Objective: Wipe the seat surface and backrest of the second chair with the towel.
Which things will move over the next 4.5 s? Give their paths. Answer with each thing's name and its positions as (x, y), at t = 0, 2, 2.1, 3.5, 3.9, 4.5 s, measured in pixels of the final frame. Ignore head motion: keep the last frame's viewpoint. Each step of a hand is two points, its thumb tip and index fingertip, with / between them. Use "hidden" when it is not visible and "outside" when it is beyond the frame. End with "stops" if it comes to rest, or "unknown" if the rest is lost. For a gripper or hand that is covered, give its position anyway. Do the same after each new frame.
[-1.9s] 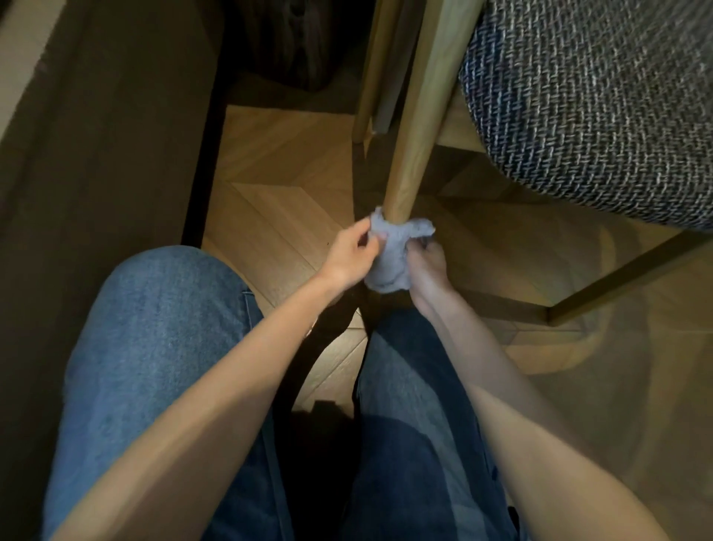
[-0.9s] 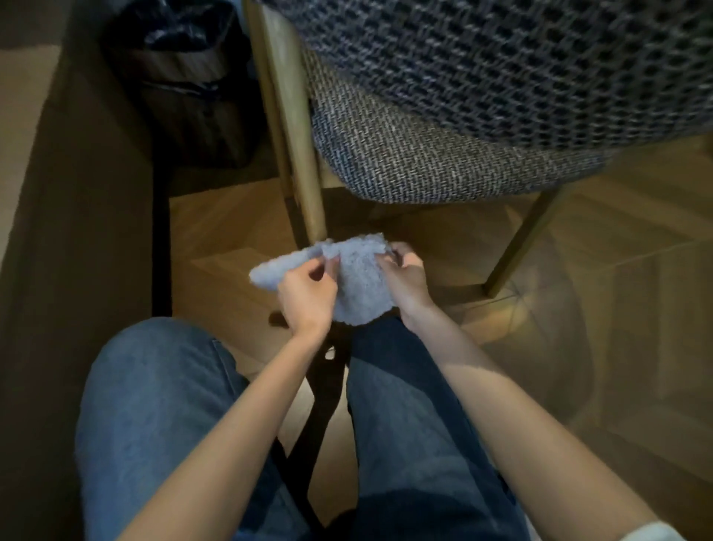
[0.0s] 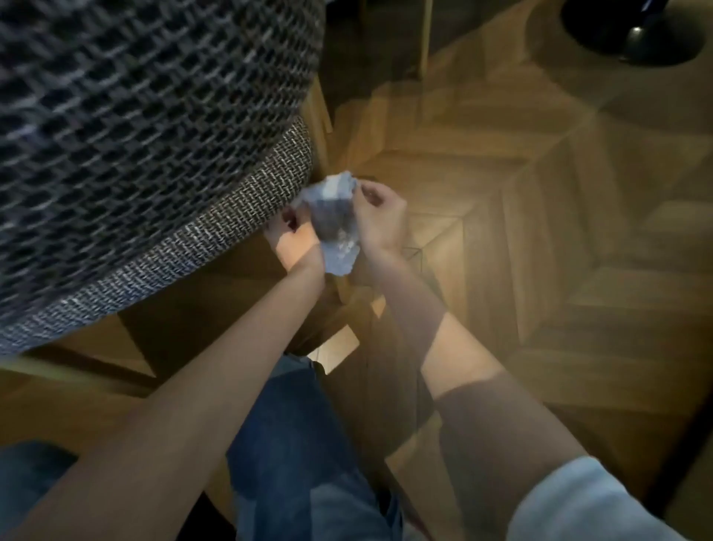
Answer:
light grey fluffy towel: (333, 220) (336, 244) (337, 253) (322, 176) (331, 224) (344, 289)
right hand: (355, 187)/(352, 184) (335, 222)/(334, 213) (343, 233)/(341, 227) (331, 167)/(326, 158) unknown

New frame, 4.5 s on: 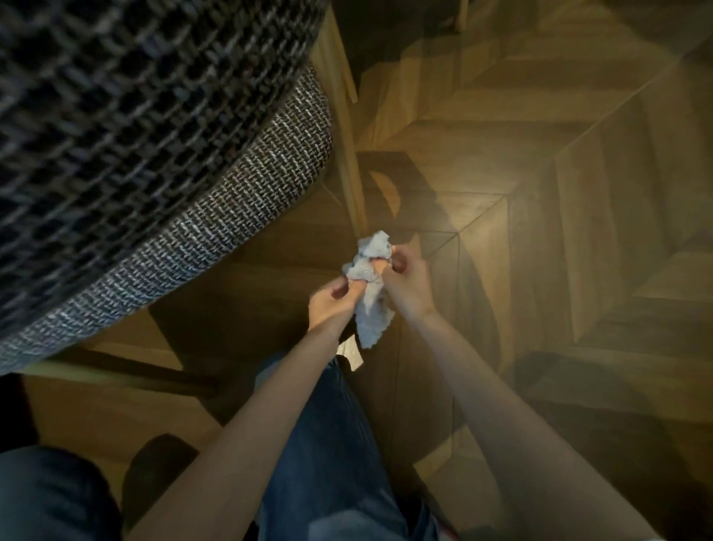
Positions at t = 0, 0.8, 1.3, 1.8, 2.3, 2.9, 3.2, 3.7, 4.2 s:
light grey fluffy towel: (371, 286) outside outside hidden hidden hidden hidden hidden outside
wooden chair with grey woven upholstery: (173, 195) (173, 195) (173, 195) (173, 195) (173, 195) (173, 195) (173, 195) (173, 195) (69, 139)
left hand: (364, 280)/(363, 280) outside outside unknown
right hand: (374, 263)/(376, 259) outside outside outside unknown

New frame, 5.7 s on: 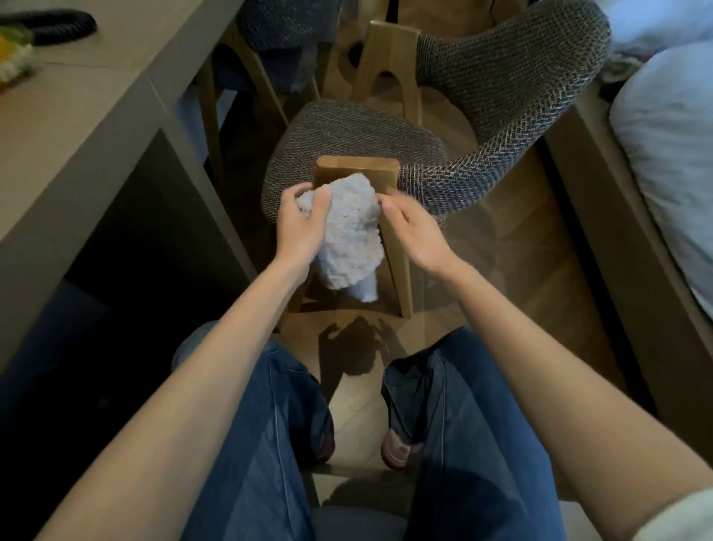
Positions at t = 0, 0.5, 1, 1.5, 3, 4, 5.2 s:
light grey fluffy towel: (349, 232) (364, 293) (394, 297) (394, 289) (399, 254) (411, 280) (466, 187)
left hand: (326, 188)/(310, 182) (366, 261)/(361, 252) (384, 259)/(389, 281) (396, 272)/(377, 273) (386, 245)/(388, 240) (403, 287)/(398, 244) (385, 189)/(395, 158)
right hand: (382, 202)/(376, 193) (394, 275)/(395, 268) (411, 252)/(401, 247) (436, 240)/(428, 239) (420, 225)/(416, 232) (408, 275)/(423, 230) (482, 180)/(481, 168)

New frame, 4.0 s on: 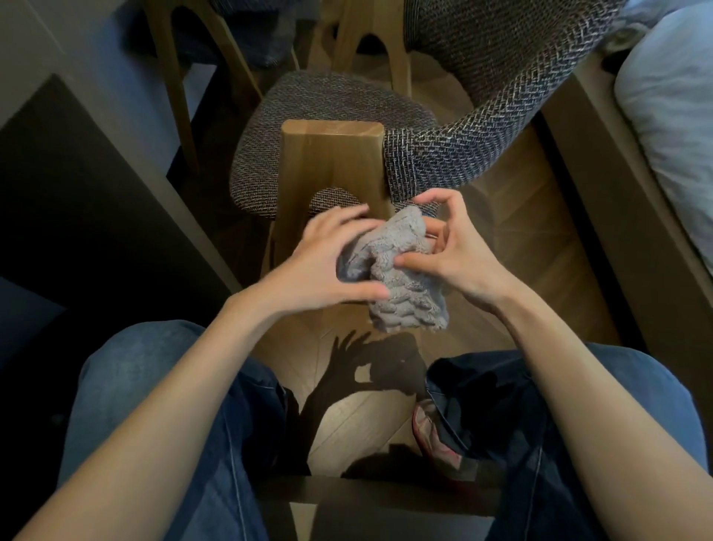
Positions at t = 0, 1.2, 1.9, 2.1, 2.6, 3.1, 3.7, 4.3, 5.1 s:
light grey fluffy towel: (401, 271) (465, 155) (467, 177) (486, 147) (468, 164) (508, 143) (486, 168) (482, 173) (420, 182)
left hand: (389, 281)/(384, 227) (367, 160)/(378, 121) (378, 163)/(391, 122) (378, 164)/(391, 122) (378, 165)/(389, 122) (380, 167)/(391, 123) (381, 167)/(390, 123) (376, 170)/(389, 122) (337, 182)/(353, 129)
right hand: (397, 265)/(414, 208) (485, 145)/(484, 132) (486, 175)/(505, 167) (503, 139)/(531, 118) (474, 162)/(496, 155) (514, 134)/(552, 109) (495, 150)/(508, 154) (507, 148)/(513, 154) (416, 182)/(446, 176)

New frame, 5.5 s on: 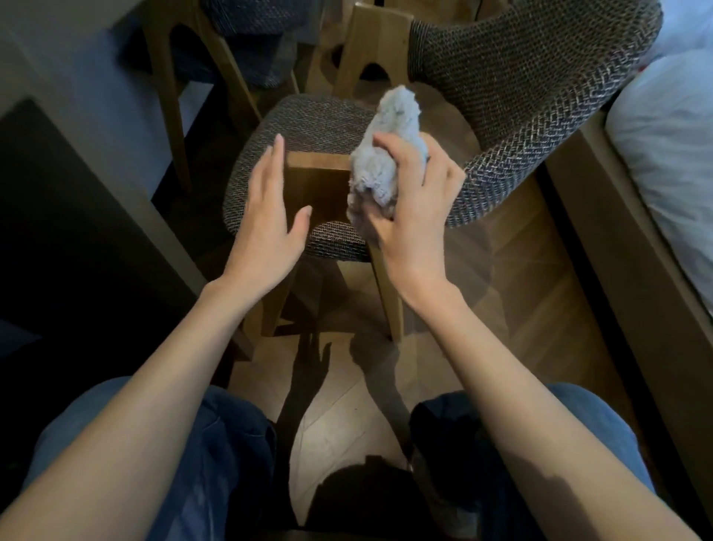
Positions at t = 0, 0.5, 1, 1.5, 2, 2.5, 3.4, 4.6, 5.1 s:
light grey fluffy towel: (384, 158) (316, 172) (360, 179) (284, 190) (293, 207) (286, 248) (280, 293) (306, 203) (376, 239)
left hand: (312, 205)/(281, 134) (236, 183)/(235, 158) (316, 193)/(319, 151) (257, 198)/(258, 181) (284, 201)/(263, 168) (281, 251)/(266, 225) (273, 299)/(260, 281) (312, 207)/(279, 195) (377, 227)/(349, 228)
right hand: (365, 193)/(391, 136) (276, 192)/(275, 108) (335, 196)/(345, 150) (288, 238)/(281, 173) (303, 227)/(311, 205) (287, 267)/(301, 254) (288, 303)/(299, 294) (332, 223)/(331, 226) (405, 235)/(398, 238)

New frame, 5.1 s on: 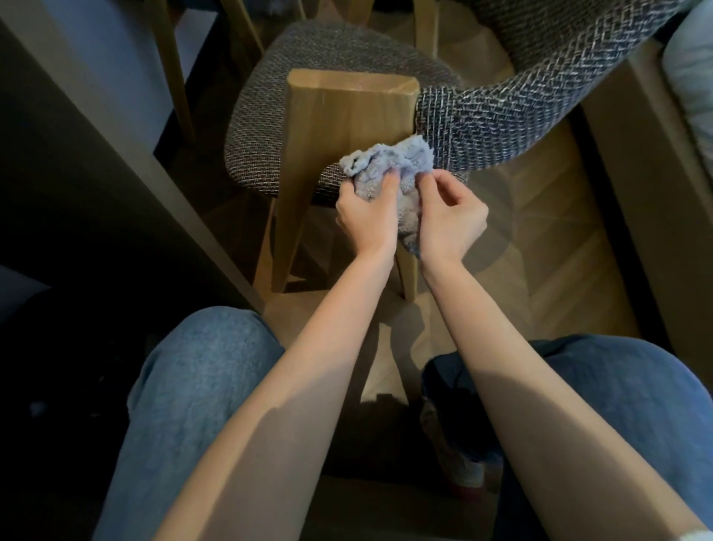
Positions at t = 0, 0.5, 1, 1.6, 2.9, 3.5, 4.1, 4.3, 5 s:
light grey fluffy towel: (393, 182) (395, 223) (407, 215) (409, 219) (407, 271) (401, 204) (432, 187) (423, 167) (350, 109)
left hand: (395, 167)/(363, 171) (399, 212)/(386, 202) (405, 229)/(373, 204) (395, 223)/(376, 210) (399, 262)/(396, 267) (388, 178)/(395, 193) (416, 151)/(399, 142) (387, 110)/(364, 85) (325, 102)/(320, 66)
right hand: (427, 177)/(419, 180) (415, 226)/(417, 217) (451, 212)/(443, 209) (418, 223)/(431, 208) (416, 269)/(416, 260) (420, 191)/(418, 200) (462, 185)/(471, 171) (479, 156)/(485, 145) (357, 73)/(349, 63)

